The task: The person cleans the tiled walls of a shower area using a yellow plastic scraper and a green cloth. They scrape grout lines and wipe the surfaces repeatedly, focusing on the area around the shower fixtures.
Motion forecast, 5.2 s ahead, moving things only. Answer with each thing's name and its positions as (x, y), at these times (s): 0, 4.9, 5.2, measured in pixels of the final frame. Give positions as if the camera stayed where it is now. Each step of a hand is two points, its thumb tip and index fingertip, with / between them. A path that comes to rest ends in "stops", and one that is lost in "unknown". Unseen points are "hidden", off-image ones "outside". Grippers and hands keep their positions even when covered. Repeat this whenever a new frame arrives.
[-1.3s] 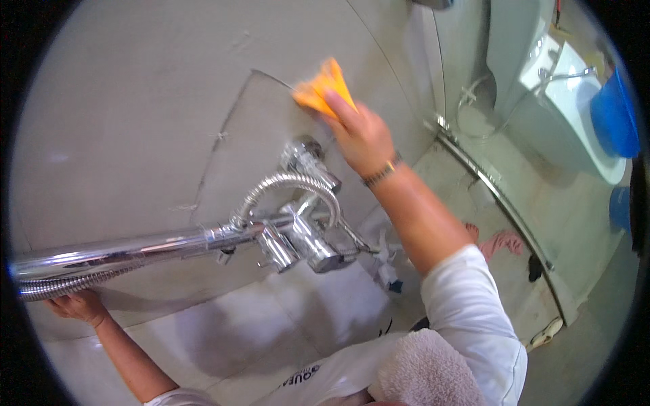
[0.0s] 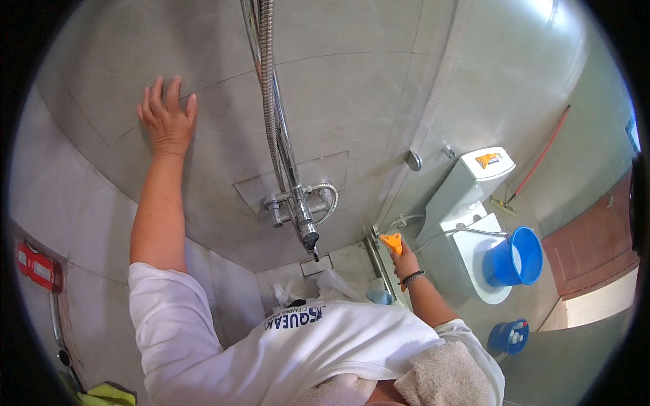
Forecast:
yellow-orange plastic scraper: (393, 243) (351, 169) (371, 186)
right hand: (390, 254)/(399, 237) (367, 183)/(357, 162) (379, 206)/(378, 173)

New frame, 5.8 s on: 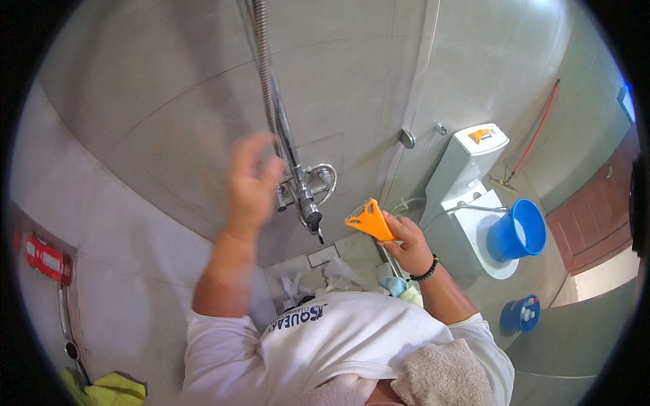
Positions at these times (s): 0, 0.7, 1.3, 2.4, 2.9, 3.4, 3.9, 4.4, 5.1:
yellow-orange plastic scraper: (372, 221) (319, 266) (313, 263) (322, 232) (350, 157) (333, 150) (345, 149) (342, 151) (337, 152)
left hand: (266, 155)/(255, 133) (302, 250)/(306, 247) (294, 251)/(297, 248) (294, 241)/(295, 239) (214, 179)/(205, 163) (205, 89)/(190, 67) stops
right hand: (380, 245)/(382, 212) (338, 283)/(326, 256) (332, 281)/(321, 254) (344, 246)/(332, 218) (367, 171)/(357, 154) (356, 162)/(343, 151) (363, 161)/(350, 150) (360, 164)/(347, 151) (357, 165)/(346, 153)

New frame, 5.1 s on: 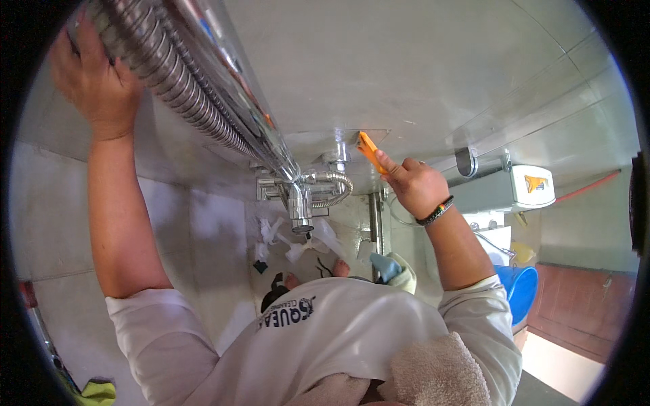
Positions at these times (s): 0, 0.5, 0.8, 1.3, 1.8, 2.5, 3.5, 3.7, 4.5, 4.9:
yellow-orange plastic scraper: (369, 149) (374, 151) (371, 150) (331, 146) (368, 158) (355, 143) (363, 142) (346, 158) (351, 153) (358, 131)
left hand: (137, 31)/(100, 3) (132, 42)/(90, 13) (138, 41)/(95, 10) unknown
right hand: (389, 181)/(381, 158) (389, 180)/(380, 157) (385, 179)/(374, 156) (358, 174)/(345, 152) (375, 180)/(379, 155) (349, 174)/(366, 153) (356, 169)/(377, 149) (346, 175)/(364, 156) (346, 170)/(364, 151) (348, 159)/(369, 137)

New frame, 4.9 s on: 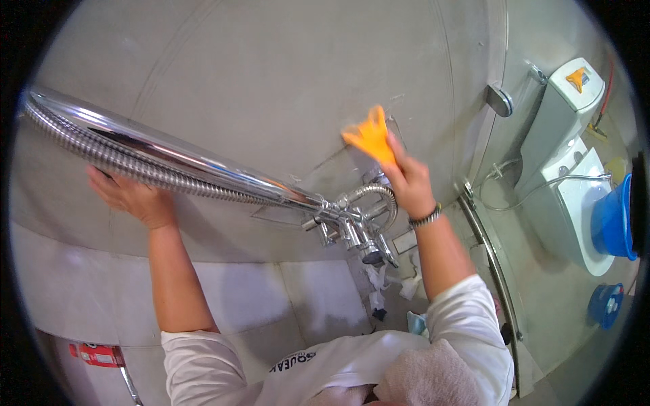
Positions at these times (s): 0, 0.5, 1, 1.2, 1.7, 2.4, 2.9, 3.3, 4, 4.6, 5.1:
yellow-orange plastic scraper: (372, 137) (389, 158) (384, 148) (390, 161) (387, 154) (389, 149) (382, 150) (379, 152) (381, 151) (374, 153) (352, 162)
right hand: (380, 168)/(385, 137) (395, 180)/(402, 152) (390, 176)/(396, 147) (404, 182)/(397, 155) (412, 178)/(391, 153) (412, 172)/(391, 152) (417, 170)/(392, 151) (412, 173)/(388, 154) (412, 172)/(387, 152) (403, 174)/(379, 160) (395, 168)/(371, 157)

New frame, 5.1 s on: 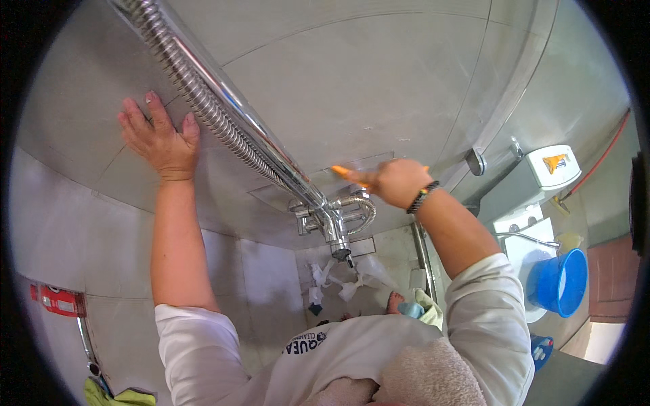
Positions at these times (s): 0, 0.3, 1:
yellow-orange plastic scraper: (345, 173) (474, 195) (434, 393)
left hand: (191, 114)/(151, 92) (196, 106)/(160, 86) (285, 277)/(284, 264)
right hand: (378, 187)/(362, 173) (474, 225)/(479, 200) (424, 405)/(441, 395)

